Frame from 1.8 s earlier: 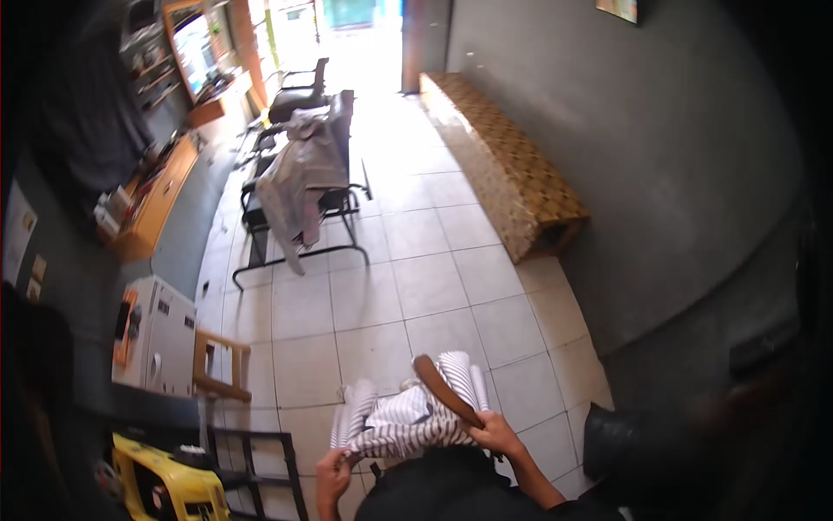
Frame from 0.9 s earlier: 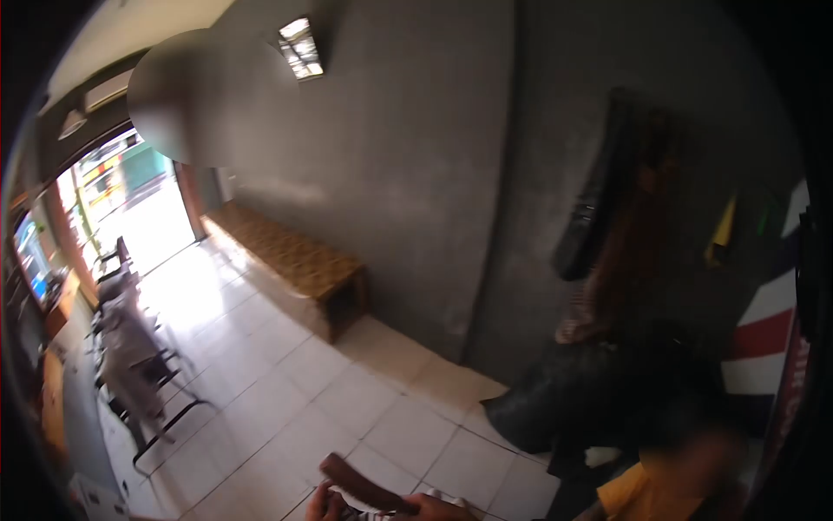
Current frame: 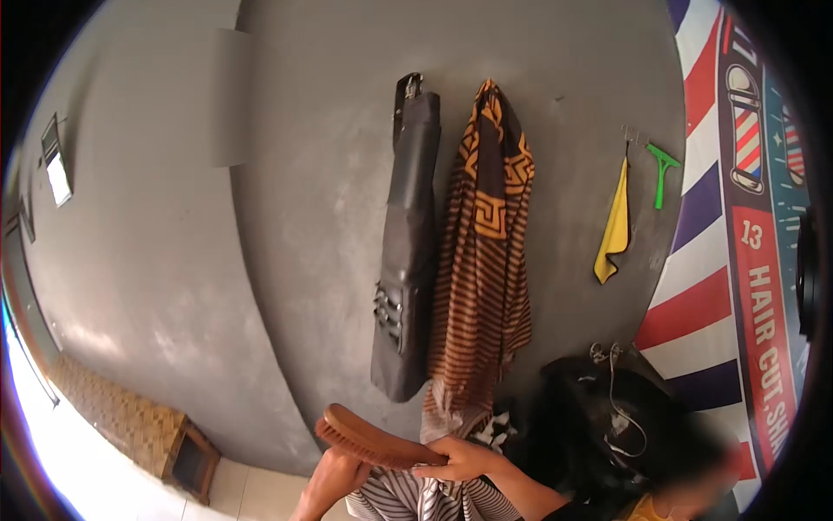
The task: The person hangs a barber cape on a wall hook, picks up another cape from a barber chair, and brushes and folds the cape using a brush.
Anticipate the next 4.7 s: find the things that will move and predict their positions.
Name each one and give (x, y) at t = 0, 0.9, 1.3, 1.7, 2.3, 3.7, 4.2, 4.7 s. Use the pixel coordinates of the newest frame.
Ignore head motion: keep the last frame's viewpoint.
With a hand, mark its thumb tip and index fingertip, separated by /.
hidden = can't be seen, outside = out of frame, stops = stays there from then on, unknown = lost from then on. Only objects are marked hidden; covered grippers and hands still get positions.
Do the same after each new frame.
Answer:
white striped barber cape: (416, 498) (534, 250) (555, 219) (546, 200) (550, 206) (548, 249) (548, 255) (540, 238)
wooden brush: (377, 443) (584, 93) (581, 69) (581, 70) (562, 76) (568, 129) (561, 176) (512, 304)
left hand: (374, 461)/(376, 451) (555, 151)/(556, 135) (542, 97)/(550, 79) (549, 91)/(563, 85) (557, 105)/(555, 97) (574, 161)/(554, 142) (572, 202)/(556, 166) (532, 326)/(510, 318)
right hand: (419, 472)/(428, 470) (577, 127)/(577, 132) (577, 92)/(578, 99) (576, 87)/(576, 87) (577, 105)/(577, 95) (570, 158)/(565, 159) (565, 206)/(557, 204) (527, 337)/(531, 324)

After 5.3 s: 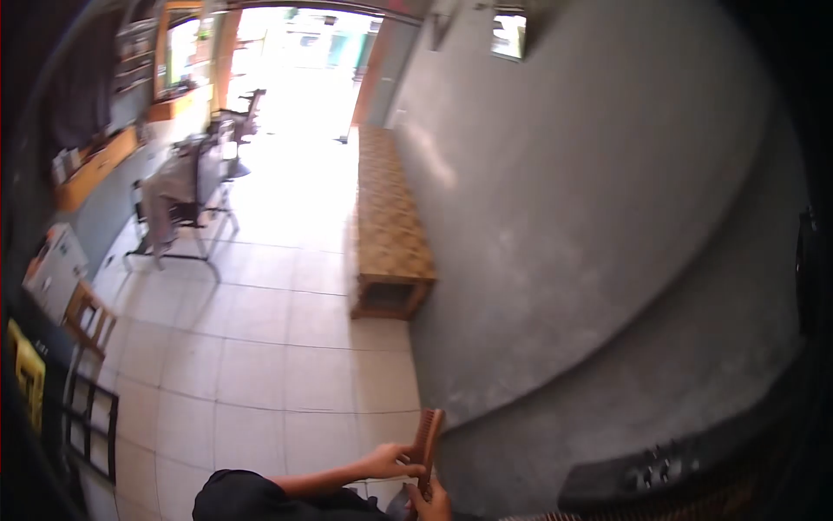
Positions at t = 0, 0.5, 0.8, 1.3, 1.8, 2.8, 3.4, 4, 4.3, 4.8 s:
wooden brush: (427, 449) (271, 386) (257, 316) (221, 246) (157, 197) (187, 139) (181, 149) (155, 166) (136, 228) (152, 267)
dark printed cape with gray reverse: (169, 189) (169, 189) (169, 189) (169, 189) (169, 189) (179, 185) (182, 193) (170, 206) (158, 260) (162, 315)
left hand: (422, 469)/(425, 455) (268, 399)/(269, 398) (249, 324)/(250, 327) (212, 271)/(214, 272) (143, 224)/(145, 224) (172, 159)/(165, 150) (165, 175)/(168, 169) (147, 206)/(150, 203) (139, 260)/(144, 260) (139, 295)/(146, 291)
right hand: (413, 487)/(418, 478) (296, 408)/(294, 397) (279, 328)/(280, 323) (238, 249)/(240, 249) (166, 199)/(171, 199) (185, 149)/(191, 139) (186, 156)/(188, 152) (161, 171)/(162, 170) (143, 231)/(147, 232) (149, 271)/(159, 274)

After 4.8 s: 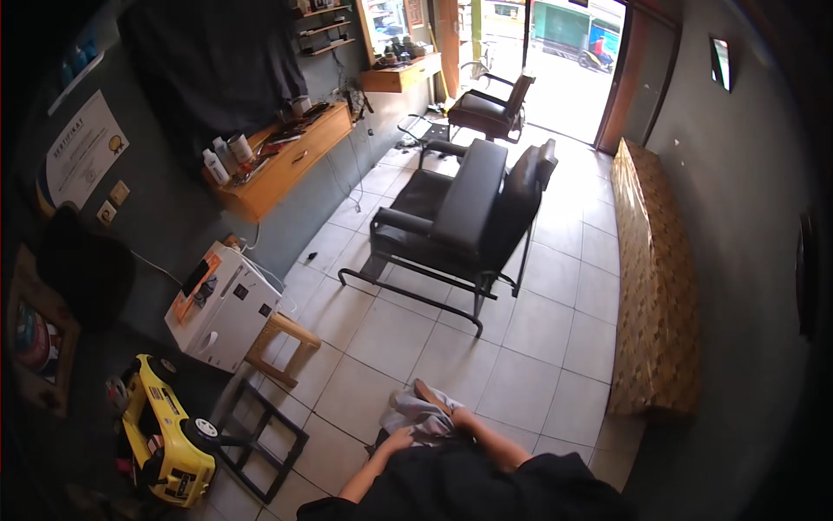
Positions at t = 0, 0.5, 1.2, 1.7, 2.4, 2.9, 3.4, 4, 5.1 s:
wooden brush: (435, 399) (474, 469) outside outside outside outside outside outside outside
dark printed cape with gray reverse: (419, 417) (441, 486) outside outside outside outside outside outside outside
left hand: (411, 439)/(420, 427) (431, 512)/(437, 500) outside outside outside outside outside outside outside
right hand: (434, 413)/(445, 408) (468, 490)/(481, 489) outside outside outside outside outside outside outside

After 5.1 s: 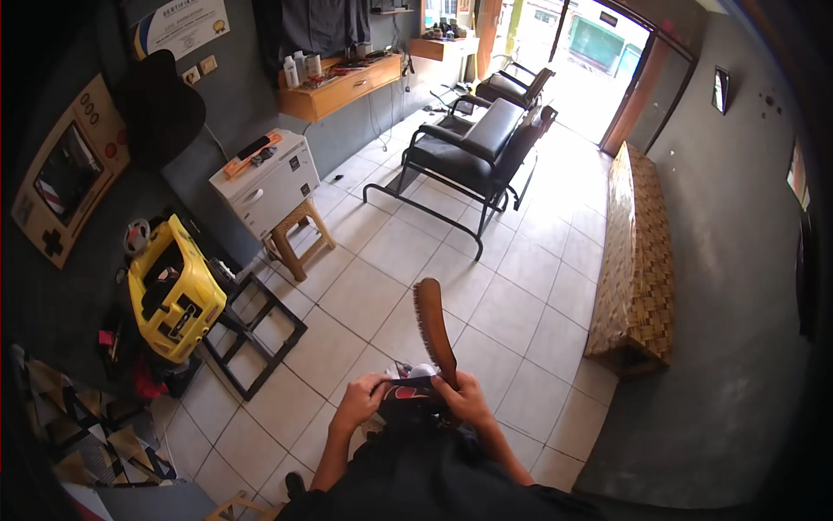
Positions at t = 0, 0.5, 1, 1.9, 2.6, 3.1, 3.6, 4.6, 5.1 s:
wooden brush: (436, 335) (489, 293) (466, 300) (405, 328) (415, 327) (424, 321) (429, 323) (430, 320) (417, 327)
dark printed cape with gray reverse: (410, 395) (403, 382) (371, 377) (397, 377) (405, 381) (411, 383) (412, 374) stops
left hand: (389, 386)/(392, 378) (311, 372)/(313, 350) (234, 365)/(229, 342) (412, 375)/(400, 336) (395, 362)/(404, 356) (407, 367)/(414, 363) (405, 364)/(409, 359) (407, 364)/(404, 358) (413, 369)/(408, 363)
right hand: (435, 380)/(438, 382) (481, 337)/(485, 339) (483, 343)/(482, 331) (426, 375)/(413, 359) (425, 385)/(417, 365) (424, 379)/(425, 351) (420, 370)/(424, 364) (427, 365)/(434, 358) (428, 373)/(438, 368)

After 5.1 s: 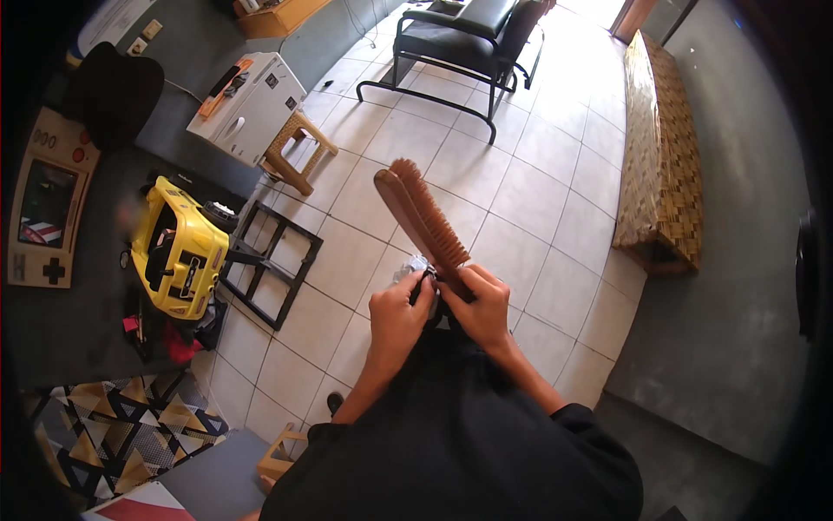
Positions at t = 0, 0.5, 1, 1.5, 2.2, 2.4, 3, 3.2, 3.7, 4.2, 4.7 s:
wooden brush: (424, 228) (449, 224) (449, 222) (437, 220) (451, 221) (451, 223) (431, 230) (423, 240) (382, 302) (413, 242) (460, 213)
dark printed cape with gray reverse: (427, 287) (430, 299) (434, 293) (437, 301) (445, 295) (443, 297) (432, 306) (432, 316) (436, 300) (433, 321) (449, 298)
left hand: (426, 280)/(420, 272) (421, 281)/(432, 283) (428, 284)/(433, 281) (425, 278)/(425, 269) (448, 293)/(445, 260) (449, 291)/(444, 261) (434, 306)/(431, 273) (427, 303)/(430, 281) (425, 292)/(428, 274) (423, 290)/(419, 278) (434, 298)/(434, 274)
right hand: (445, 284)/(455, 276) (445, 281)/(453, 275) (450, 279)/(459, 274) (446, 275)/(460, 272) (455, 278)/(461, 267) (453, 283)/(458, 269) (442, 295)/(445, 274) (445, 305)/(444, 285) (433, 332)/(443, 316) (444, 300)/(448, 285) (461, 290)/(465, 278)

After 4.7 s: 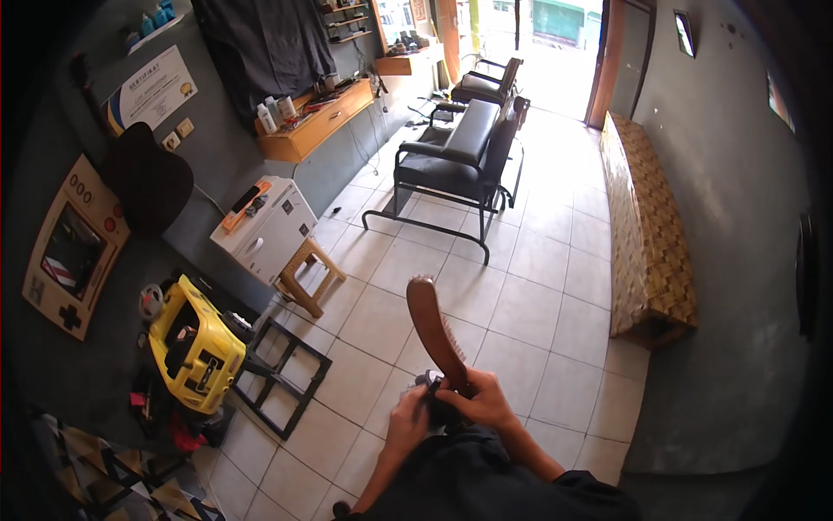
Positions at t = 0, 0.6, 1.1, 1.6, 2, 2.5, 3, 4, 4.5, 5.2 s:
wooden brush: (439, 337) (501, 311) (439, 331) (417, 340) (452, 292) (395, 274) (344, 295) (339, 355) (356, 269) (393, 284)
dark printed cape with gray reverse: (436, 404) (443, 393) (390, 388) (396, 381) (433, 371) (418, 364) (340, 357) (294, 341) (317, 301) (347, 299)
left hand: (427, 406)/(426, 386) (396, 410)/(393, 402) (322, 399)/(319, 386) (338, 394)/(336, 378) (386, 400)/(388, 390) (409, 401)/(408, 398) (317, 344)/(332, 344) (267, 321)/(276, 305) (290, 288)/(298, 275) (329, 288)/(335, 285)
right hand: (442, 395)/(446, 386) (483, 354)/(488, 350) (440, 386)/(447, 379) (434, 400)/(439, 383) (455, 344)/(454, 327) (407, 323)/(411, 307) (364, 328)/(361, 360) (338, 356)/(355, 366) (375, 291)/(373, 316) (416, 302)/(415, 325)

